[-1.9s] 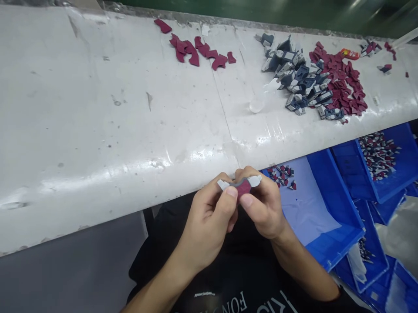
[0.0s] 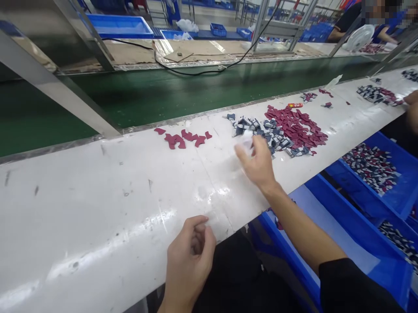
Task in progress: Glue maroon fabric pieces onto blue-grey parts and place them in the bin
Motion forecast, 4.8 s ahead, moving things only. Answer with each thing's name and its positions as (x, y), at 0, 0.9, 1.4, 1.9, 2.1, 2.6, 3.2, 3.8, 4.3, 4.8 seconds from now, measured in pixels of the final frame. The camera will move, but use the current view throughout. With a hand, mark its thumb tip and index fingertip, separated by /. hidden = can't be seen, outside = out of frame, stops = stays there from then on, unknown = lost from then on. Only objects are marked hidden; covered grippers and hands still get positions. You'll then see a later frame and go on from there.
translucent glue bottle: (246, 144) (213, 193) (226, 196) (232, 194) (230, 196) (219, 198) (217, 200) (217, 197) (218, 203) (214, 212)
blue-grey part: hidden (195, 205) (196, 210) (203, 223) (201, 222) (202, 217) stops
left hand: (209, 226)/(209, 225) (198, 230)/(195, 220) (205, 215)/(187, 211) (192, 228)/(200, 208) (201, 228)/(192, 222) (212, 223)/(199, 222) (209, 222)/(201, 223) stops
right hand: (236, 144)/(245, 148) (196, 202)/(208, 197) (223, 210)/(226, 190) (227, 191)/(225, 191) (223, 195)/(224, 197) (208, 201)/(223, 206) (206, 199)/(221, 206) (208, 193)/(223, 202) (209, 201)/(225, 207) (207, 211)/(224, 218)

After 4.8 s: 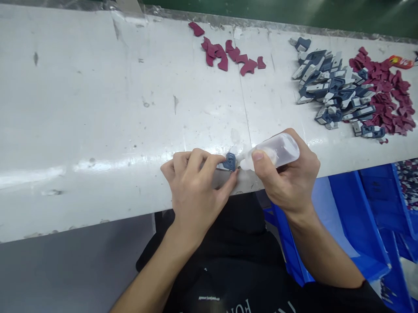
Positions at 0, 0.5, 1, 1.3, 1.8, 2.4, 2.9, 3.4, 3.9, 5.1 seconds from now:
translucent glue bottle: (273, 152) (264, 145) (299, 118) (300, 108) hidden hidden hidden (288, 118) stops
maroon fabric piece: (248, 67) (248, 67) (248, 67) (248, 67) (248, 67) (238, 85) (236, 115) (242, 150) (231, 165) (230, 165)
right hand: (251, 151)/(269, 167) (244, 142)/(262, 161) (291, 120)/(305, 112) (286, 115)/(299, 102) (263, 115)/(253, 112) (243, 82)/(234, 70) (241, 115)/(223, 111) (231, 149)/(241, 154) (221, 158)/(233, 164) (225, 160)/(229, 159)

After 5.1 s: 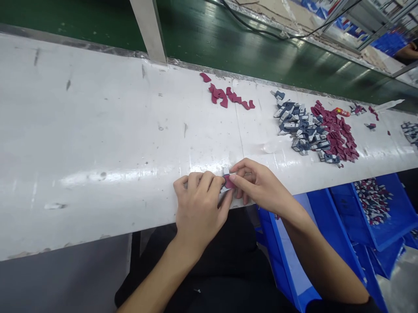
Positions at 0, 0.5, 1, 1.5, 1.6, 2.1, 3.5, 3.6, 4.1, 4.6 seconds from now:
blue-grey part: (225, 183) (226, 182) (226, 182) (226, 183) (227, 184) (238, 190) (239, 217) (234, 216) (240, 230) (241, 232)
maroon fabric piece: (229, 182) (229, 181) (228, 179) (229, 180) (231, 181) (242, 188) (242, 221) (237, 221) (238, 234) (238, 235)
left hand: (227, 186)/(223, 189) (228, 186)/(223, 189) (229, 186)/(224, 187) (229, 187)/(226, 188) (229, 188)/(227, 187) (241, 198)/(236, 189) (239, 224)/(235, 214) (237, 224)/(235, 213) (244, 239)/(242, 243) (245, 242)/(246, 240)
right hand: (227, 177)/(229, 176) (222, 180)/(229, 180) (222, 179)/(232, 180) (226, 180)/(235, 181) (230, 178)/(236, 181) (234, 195)/(239, 200) (249, 215)/(242, 230) (256, 214)/(243, 219) (241, 231)/(239, 227) (239, 233)/(238, 233)

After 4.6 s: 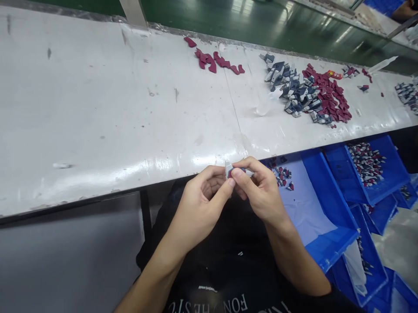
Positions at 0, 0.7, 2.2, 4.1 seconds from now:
maroon fabric piece: (232, 174) (239, 177) (237, 181) hidden
left hand: (239, 178)/(239, 179) (246, 190)/(244, 184) (248, 188)/(238, 198) (218, 140)/(217, 138)
right hand: (232, 170)/(232, 173) (243, 169)/(238, 173) (239, 181)/(245, 187) (322, 132)/(322, 131)

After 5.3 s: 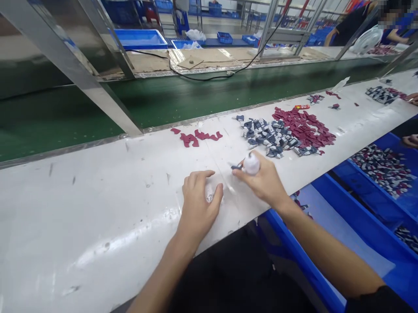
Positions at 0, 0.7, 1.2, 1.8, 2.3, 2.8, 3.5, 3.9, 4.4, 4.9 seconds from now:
translucent glue bottle: (251, 164) (235, 191) (246, 190) (234, 195) (230, 195) (234, 191) (235, 191) (236, 200) (229, 200) (248, 178)
blue-grey part: (236, 167) (205, 208) (214, 218) (216, 213) stops
left hand: (218, 185)/(216, 177) (209, 215)/(200, 203) (205, 220)/(213, 206) (220, 222)/(212, 215) (220, 217)/(214, 214) stops
right hand: (231, 168)/(245, 168) (225, 202)/(235, 187) (240, 184)/(243, 191) (224, 194)/(227, 197) (221, 195)/(229, 201) (226, 188)/(231, 196) (226, 191)/(235, 197) (225, 202)/(235, 208) (220, 201)/(230, 208) (241, 180)/(248, 172)

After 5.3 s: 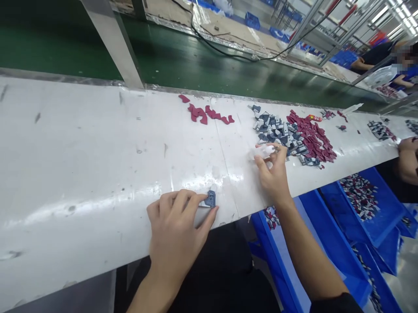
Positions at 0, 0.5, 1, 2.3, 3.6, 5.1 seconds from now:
translucent glue bottle: (265, 153) hidden hidden (256, 155) stops
blue-grey part: (210, 199) (206, 197) (204, 199) (206, 198) (206, 198) (219, 225)
maroon fabric piece: (225, 120) (225, 120) (221, 149) (211, 199) (208, 195) (221, 233)
left hand: (208, 205)/(206, 201) (205, 203)/(202, 198) (206, 204)/(200, 199) (212, 202)/(202, 201) (212, 202)/(203, 206) (226, 233)/(222, 230)
right hand: (255, 155)/(264, 146) (233, 143)/(225, 134) (227, 149)/(215, 150) (201, 195)/(212, 195) (195, 203)/(212, 191) (215, 228)/(230, 238)

